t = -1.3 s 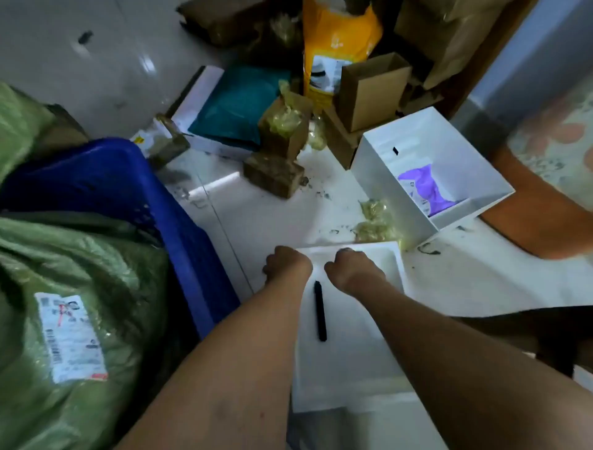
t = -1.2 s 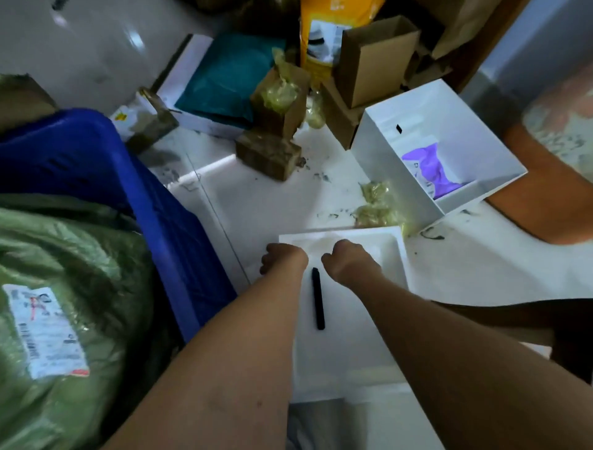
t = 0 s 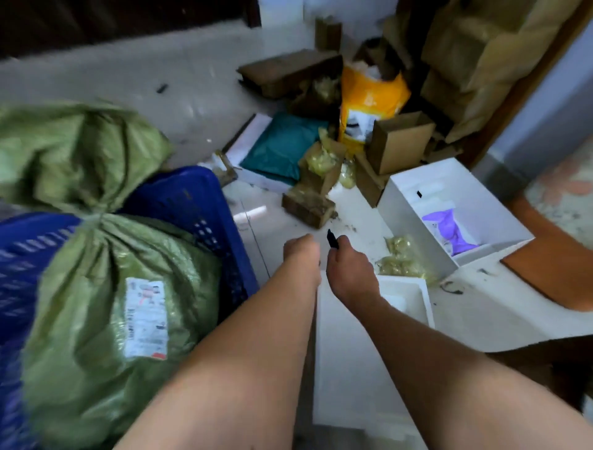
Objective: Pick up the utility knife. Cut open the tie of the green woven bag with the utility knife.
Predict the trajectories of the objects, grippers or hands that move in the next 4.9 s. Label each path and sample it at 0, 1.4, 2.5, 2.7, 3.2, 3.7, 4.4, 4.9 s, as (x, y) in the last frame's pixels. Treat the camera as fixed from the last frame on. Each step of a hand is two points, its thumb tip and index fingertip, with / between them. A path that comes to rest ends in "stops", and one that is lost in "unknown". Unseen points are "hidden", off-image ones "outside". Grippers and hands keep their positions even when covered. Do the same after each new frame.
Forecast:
black utility knife: (335, 244) (85, 249) (15, 305) (9, 309) (15, 307) (10, 297) outside outside
green woven bag: (111, 283) (140, 288) (85, 315) (78, 321) (84, 324) (80, 325) (75, 330) (82, 329)
left hand: (310, 239)/(310, 244) (104, 227)/(91, 221) (46, 247)/(65, 243) (50, 251)/(57, 254) (49, 249)/(60, 243) (47, 259)/(53, 280) (38, 259)/(27, 289) (39, 257)/(51, 278)
right hand: (335, 247)/(334, 247) (116, 254)/(98, 254) (54, 273)/(29, 292) (49, 274)/(24, 301) (57, 274)/(34, 295) (41, 273)/(37, 290) (47, 280)/(27, 311) (62, 277)/(45, 309)

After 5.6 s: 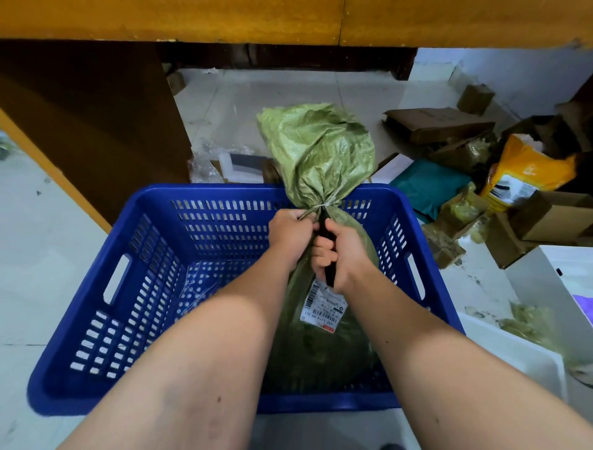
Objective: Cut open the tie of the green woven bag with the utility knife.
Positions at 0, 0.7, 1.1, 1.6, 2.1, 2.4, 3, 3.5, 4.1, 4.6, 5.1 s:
black utility knife: (328, 249) (328, 241) (329, 240) (339, 249) (330, 247) (330, 245) (329, 244) (330, 242) (330, 242) (353, 232) (350, 213)
green woven bag: (310, 283) (326, 291) (328, 290) (321, 280) (324, 295) (325, 295) (324, 297) (325, 298) (329, 298) (328, 286) (319, 263)
left hand: (311, 214)/(321, 225) (316, 204)/(326, 220) (316, 209)/(326, 221) (323, 210)/(334, 222) (316, 218)/(320, 227) (316, 213)/(321, 221) (311, 212)/(320, 221) (307, 216)/(315, 223) (308, 212)/(315, 218) (312, 228)/(315, 235) (309, 217)/(321, 224)
right hand: (323, 222)/(317, 228) (329, 214)/(324, 225) (327, 215)/(321, 223) (333, 222)/(323, 232) (327, 225)/(321, 228) (327, 220)/(323, 228) (327, 219)/(326, 229) (323, 220)/(322, 224) (329, 217)/(326, 222) (356, 200)/(347, 209) (345, 208)/(341, 190)

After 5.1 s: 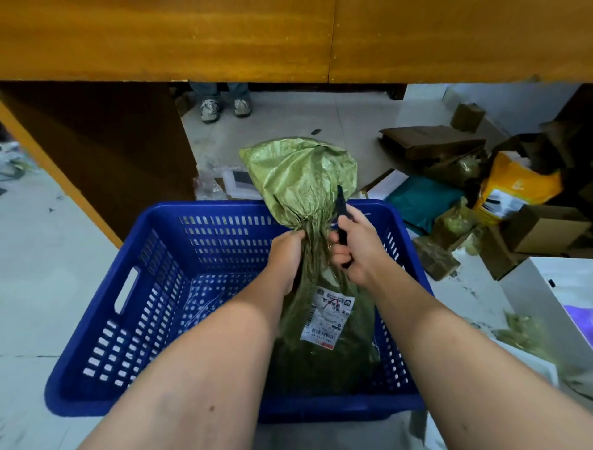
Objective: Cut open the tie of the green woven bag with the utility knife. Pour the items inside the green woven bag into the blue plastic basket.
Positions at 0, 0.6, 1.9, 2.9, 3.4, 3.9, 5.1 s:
black utility knife: (343, 227) (360, 234) (358, 215) (358, 202) (331, 173) (372, 171) (386, 167)
green woven bag: (315, 274) (314, 275) (311, 285) (286, 263) (290, 281) (275, 267) (309, 278)
left hand: (305, 231)/(316, 237) (299, 232)/(309, 241) (346, 251)/(333, 234) (202, 179)/(161, 158) (307, 217)/(311, 209) (265, 179)/(265, 186) (273, 173)/(286, 178)
right hand: (338, 223)/(335, 206) (336, 234)/(342, 238) (325, 216)/(334, 217) (338, 210)/(337, 209) (314, 188)/(309, 189) (355, 184)/(358, 194) (365, 180)/(364, 184)

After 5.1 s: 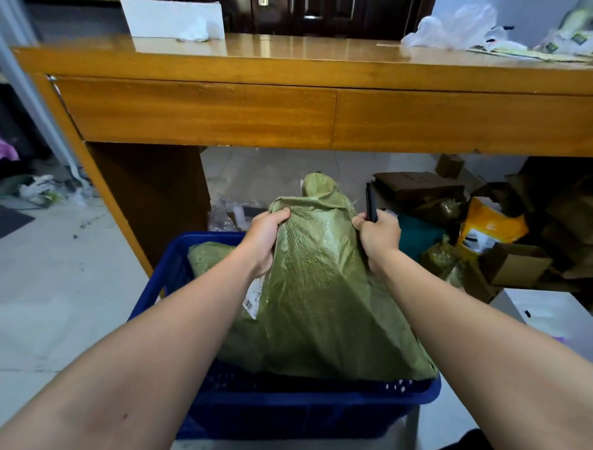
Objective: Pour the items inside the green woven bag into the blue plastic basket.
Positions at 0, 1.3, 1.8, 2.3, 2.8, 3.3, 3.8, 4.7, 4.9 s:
black utility knife: (372, 212) (330, 166) (332, 182) (334, 200) (344, 219) (346, 228) (376, 181) hidden hidden
green woven bag: (315, 292) (304, 284) (286, 263) (300, 248) (306, 205) (307, 218) (298, 189) (301, 208) (285, 223)
left hand: (291, 213)/(299, 217) (300, 224)/(294, 223) (280, 153)/(292, 140) (275, 213)/(283, 205) (290, 160)/(288, 145) (308, 265)/(287, 175) (284, 214)/(271, 153) (228, 187)/(226, 169) (232, 194)/(220, 168)
right hand: (357, 220)/(356, 223) (306, 176)/(317, 174) (300, 178)/(306, 179) (310, 156)/(318, 163) (317, 166)/(321, 169) (336, 165)/(335, 174) (366, 129)/(357, 139) (399, 198)/(418, 224) (386, 197)/(402, 204)

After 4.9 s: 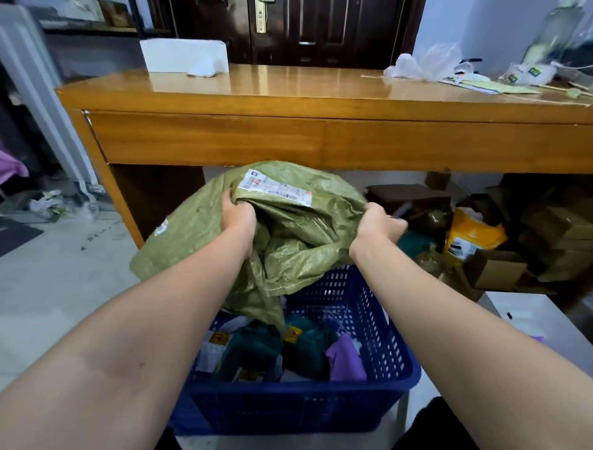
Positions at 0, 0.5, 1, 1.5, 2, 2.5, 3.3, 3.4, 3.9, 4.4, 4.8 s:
black utility knife: hidden (323, 212) (348, 197) (343, 197) (325, 217) (339, 203) (333, 219) (334, 224) (321, 287) (295, 392) outside
green woven bag: (283, 232) (295, 220) (296, 211) (286, 206) (285, 236) (297, 246) (285, 239) (289, 245) (272, 322) (247, 421) outside
left hand: (237, 208)/(227, 187) (270, 169)/(298, 185) (264, 206)/(249, 194) (277, 223)/(268, 216) (265, 230)/(282, 232) (310, 241)/(302, 171) (287, 209)/(270, 202) (281, 213)/(276, 209) (266, 292)/(257, 285) (237, 396)/(229, 375) outside
right hand: (365, 209)/(381, 215) (289, 219)/(309, 198) (318, 205)/(326, 192) (316, 209)/(319, 189) (298, 221)/(297, 217) (310, 215)/(315, 213) (290, 225)/(327, 217) (292, 227)/(329, 211) (277, 296)/(292, 285) (247, 403)/(267, 380) outside/(252, 446)

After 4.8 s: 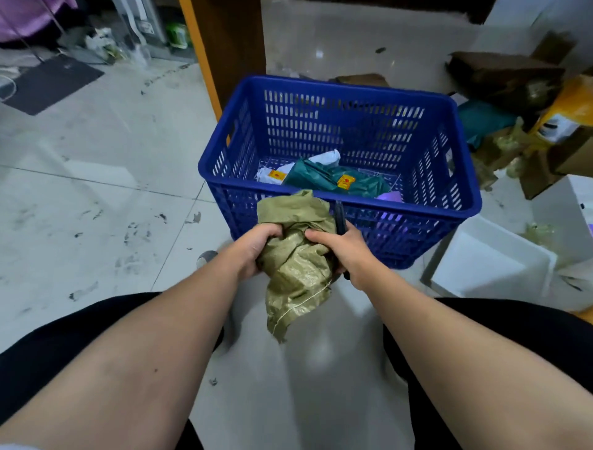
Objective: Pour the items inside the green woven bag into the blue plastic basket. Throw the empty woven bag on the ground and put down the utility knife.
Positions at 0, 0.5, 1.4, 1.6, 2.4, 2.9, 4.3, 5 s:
black utility knife: (341, 230) (326, 254) (317, 251) (318, 244) (390, 91) (539, 64) (516, 202) (467, 255)
green woven bag: (296, 255) (296, 286) (300, 284) (305, 282) (324, 289) (324, 289) hidden hidden
left hand: (284, 239)/(292, 240) (283, 267)/(286, 266) (295, 259)/(271, 250) (296, 252)/(277, 243) (326, 113)/(329, 121) (449, 85)/(449, 93) (500, 193)/(498, 192) (458, 230)/(457, 225)
right hand: (304, 233)/(317, 222) (300, 263)/(312, 259) (311, 254)/(317, 246) (318, 245)/(319, 240) (398, 106)/(390, 114) (547, 74)/(526, 80) (518, 210)/(510, 207) (471, 254)/(464, 255)

